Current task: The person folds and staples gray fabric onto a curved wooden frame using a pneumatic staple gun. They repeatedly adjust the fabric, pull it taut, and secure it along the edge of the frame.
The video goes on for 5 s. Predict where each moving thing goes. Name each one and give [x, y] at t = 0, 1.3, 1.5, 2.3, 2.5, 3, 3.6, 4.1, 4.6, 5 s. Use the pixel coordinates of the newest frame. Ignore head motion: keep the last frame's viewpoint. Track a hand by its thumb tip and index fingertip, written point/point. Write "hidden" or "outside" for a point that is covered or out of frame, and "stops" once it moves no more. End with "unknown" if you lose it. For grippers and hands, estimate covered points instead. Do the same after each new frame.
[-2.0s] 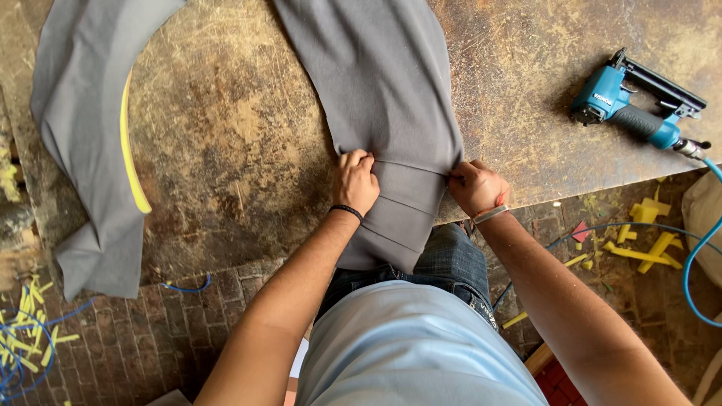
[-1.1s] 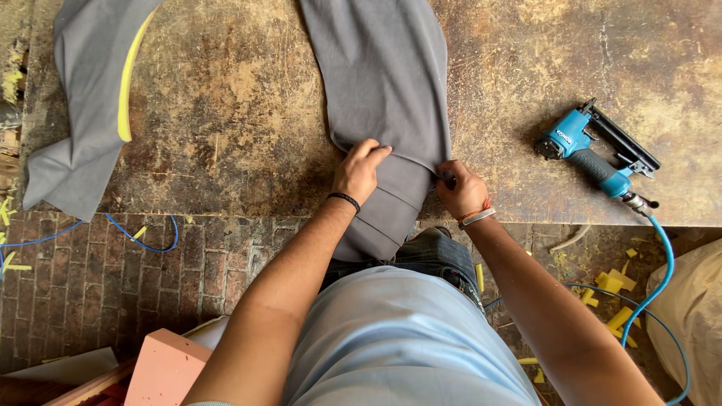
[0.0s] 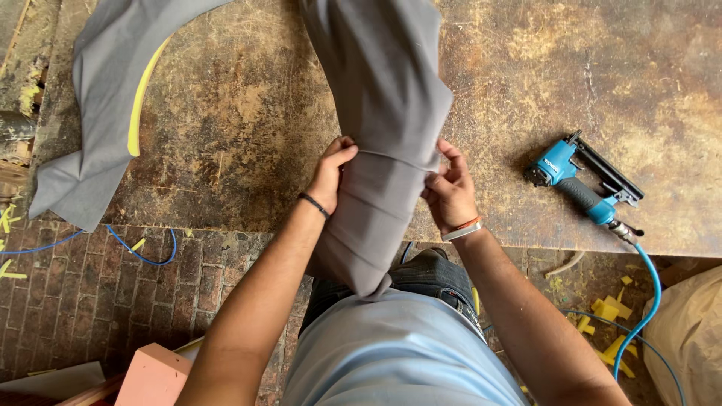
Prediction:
curved wooden frame with pleated gray fabric: [389, 101] [266, 62] [268, 65] [281, 64] [279, 63] [276, 66] [267, 64] [266, 65] [316, 35] [345, 52]
blue pneumatic staple gun: [581, 180] [581, 180] [581, 180] [581, 180] [577, 173] [418, 131] [314, 128] [349, 122] [396, 128] [481, 146]
left hand: [357, 147]/[359, 144] [288, 143]/[251, 104] [257, 128]/[259, 103] [300, 140]/[251, 100] [297, 145]/[255, 107] [288, 141]/[247, 105] [276, 142]/[238, 106] [278, 145]/[237, 108] [341, 136]/[302, 92] [367, 175]/[358, 139]
right hand: [428, 178]/[432, 157] [293, 135]/[285, 141] [290, 141]/[282, 137] [434, 128]/[445, 118] [525, 196]/[587, 160] [413, 152]/[416, 139] [330, 147]/[325, 131] [369, 137]/[360, 114] [396, 146]/[399, 133] [482, 147]/[467, 148]

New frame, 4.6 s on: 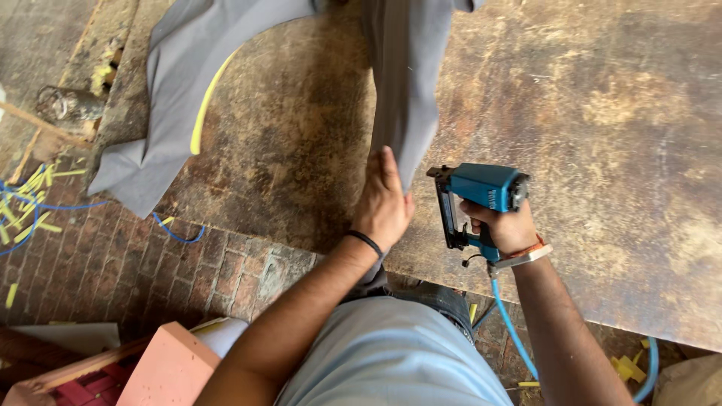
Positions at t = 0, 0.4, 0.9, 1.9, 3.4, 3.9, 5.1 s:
curved wooden frame with pleated gray fabric: [406, 90] [420, 97] [402, 99] stops
blue pneumatic staple gun: [476, 203] [566, 245] [427, 224] [33, 172] outside outside [69, 240]
strip of metal staples: hidden hidden hidden hidden outside outside [57, 231]
left hand: [408, 186]/[382, 144] [419, 216]/[417, 180] [405, 241]/[385, 189] [75, 226]/[65, 201] outside outside [53, 241]/[53, 231]
right hand: [464, 208]/[468, 194] [559, 233]/[538, 225] [430, 206]/[415, 202] [118, 144]/[110, 152] outside outside [135, 218]/[128, 216]

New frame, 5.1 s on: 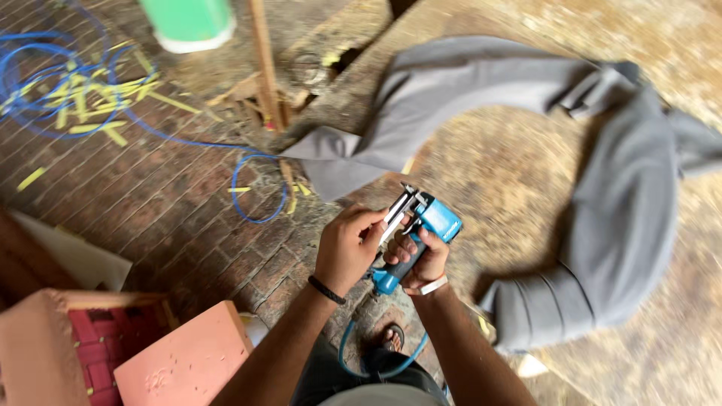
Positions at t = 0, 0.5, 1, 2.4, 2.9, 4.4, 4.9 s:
curved wooden frame with pleated gray fabric: [626, 209] [626, 209] [626, 209] [717, 260] [713, 238] [664, 210] [645, 201]
blue pneumatic staple gun: [415, 235] [529, 259] [560, 293] [683, 378] stops
left hand: [383, 223]/[384, 213] [436, 237]/[453, 236] [531, 251]/[520, 285] [536, 364]/[560, 303] [561, 336]/[569, 268] [578, 267]/[566, 225] [553, 254]/[548, 214]
right hand: [426, 231]/[408, 223] [551, 256]/[537, 242] [581, 294]/[562, 273] [583, 343]/[583, 324] [588, 302]/[597, 293] [563, 270]/[559, 259] [625, 321]/[631, 305]

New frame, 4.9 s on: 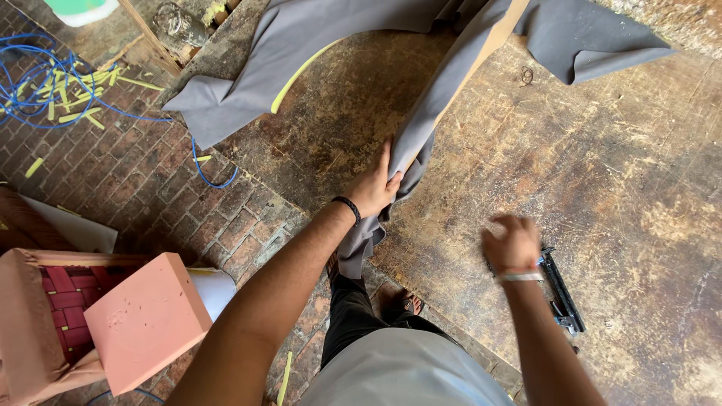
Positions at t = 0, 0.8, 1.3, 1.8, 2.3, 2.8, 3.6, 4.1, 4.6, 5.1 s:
curved wooden frame with pleated gray fabric: [442, 96] [436, 100] [430, 100] [497, 118] [518, 164] [498, 181] [504, 169] [479, 126] [396, 144] [389, 165]
blue pneumatic staple gun: [553, 288] [448, 202] [426, 190] [544, 255] [552, 287] stops
left hand: [401, 173]/[387, 131] [389, 179]/[375, 138] [390, 178]/[370, 136] [434, 225]/[427, 169] [451, 253]/[463, 212] [445, 214]/[450, 215] [447, 207]/[454, 213] [440, 199]/[441, 196] [424, 197]/[427, 192] [440, 220]/[440, 216]
right hand: [482, 236]/[493, 220] [443, 215]/[443, 208] [425, 207]/[430, 186] [518, 264]/[545, 239] [509, 241]/[493, 243] [482, 264]/[488, 280] [437, 235]/[456, 219] [426, 230]/[466, 205] [446, 245]/[471, 184] [455, 250]/[462, 260]

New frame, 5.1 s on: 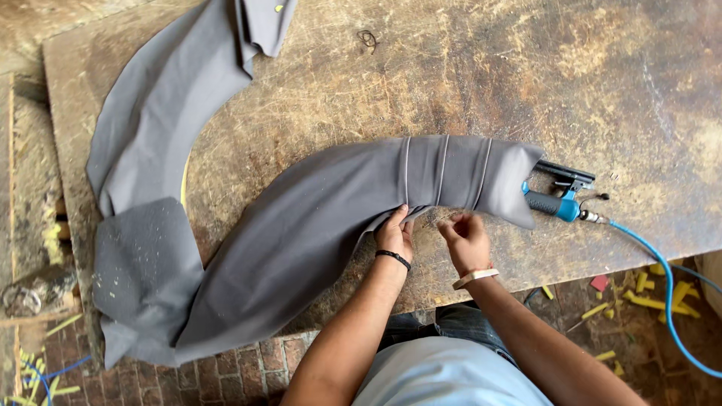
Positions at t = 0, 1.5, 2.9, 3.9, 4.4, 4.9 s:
curved wooden frame with pleated gray fabric: [322, 209] [348, 224] [373, 236] [376, 242] [380, 229] [380, 231]
blue pneumatic staple gun: [555, 192] [555, 192] [555, 192] [536, 193] [451, 188] [443, 180]
left hand: [403, 204]/[400, 200] [352, 217]/[357, 168] [387, 171]/[377, 168] [401, 179]/[382, 167] [395, 183]/[375, 163] [394, 185]/[378, 167]
right hand: [439, 220]/[451, 219] [396, 169]/[403, 185] [444, 171]/[453, 170] [483, 221]/[527, 163] [443, 207]/[451, 195] [439, 198]/[450, 189]

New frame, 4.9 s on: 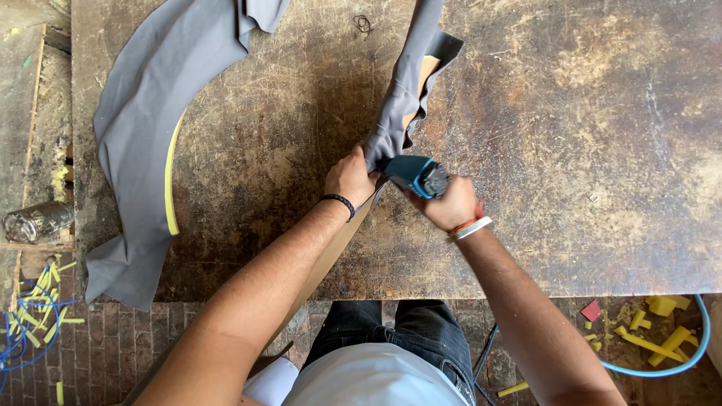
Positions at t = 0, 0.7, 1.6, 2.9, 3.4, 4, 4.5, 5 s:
curved wooden frame with pleated gray fabric: [352, 220] [317, 165] [395, 138] [397, 149] [398, 159] [394, 164] [390, 163] [387, 162]
blue pneumatic staple gun: [415, 177] [615, 187] [606, 196] stops
left hand: [373, 176]/[360, 156] [421, 215]/[451, 197] [363, 175]/[350, 153] [368, 175]/[362, 173] [388, 218]/[390, 206] [380, 212]/[377, 211] [382, 222]/[390, 211] [424, 283]/[415, 230]
right hand: [412, 195]/[428, 188] [579, 171]/[567, 160] [435, 179]/[455, 157] [442, 202]/[453, 194] [435, 239]/[432, 214] [435, 230]/[434, 223] [440, 235]/[441, 223] [444, 230]/[443, 225]

